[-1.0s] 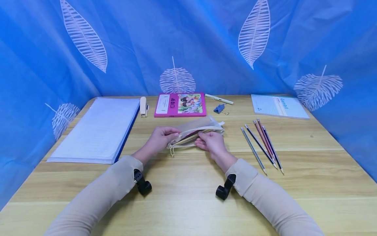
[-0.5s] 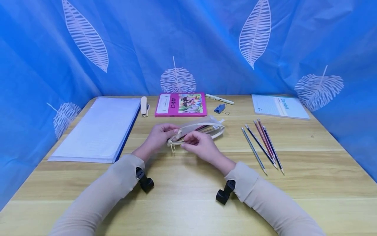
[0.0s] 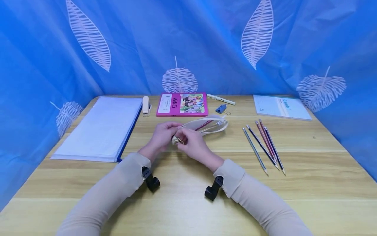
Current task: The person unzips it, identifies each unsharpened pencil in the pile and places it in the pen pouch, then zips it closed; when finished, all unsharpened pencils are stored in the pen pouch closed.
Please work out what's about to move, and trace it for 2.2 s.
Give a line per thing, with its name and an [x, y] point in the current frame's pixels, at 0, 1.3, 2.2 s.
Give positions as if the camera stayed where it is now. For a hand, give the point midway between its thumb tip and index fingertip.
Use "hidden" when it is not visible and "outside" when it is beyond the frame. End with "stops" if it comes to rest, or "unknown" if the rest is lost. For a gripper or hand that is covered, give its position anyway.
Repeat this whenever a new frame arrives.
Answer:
translucent mesh pen pouch: [200, 128] [201, 130] [189, 129]
left hand: [180, 126] [176, 140] [159, 137]
right hand: [176, 142] [184, 135] [221, 132]

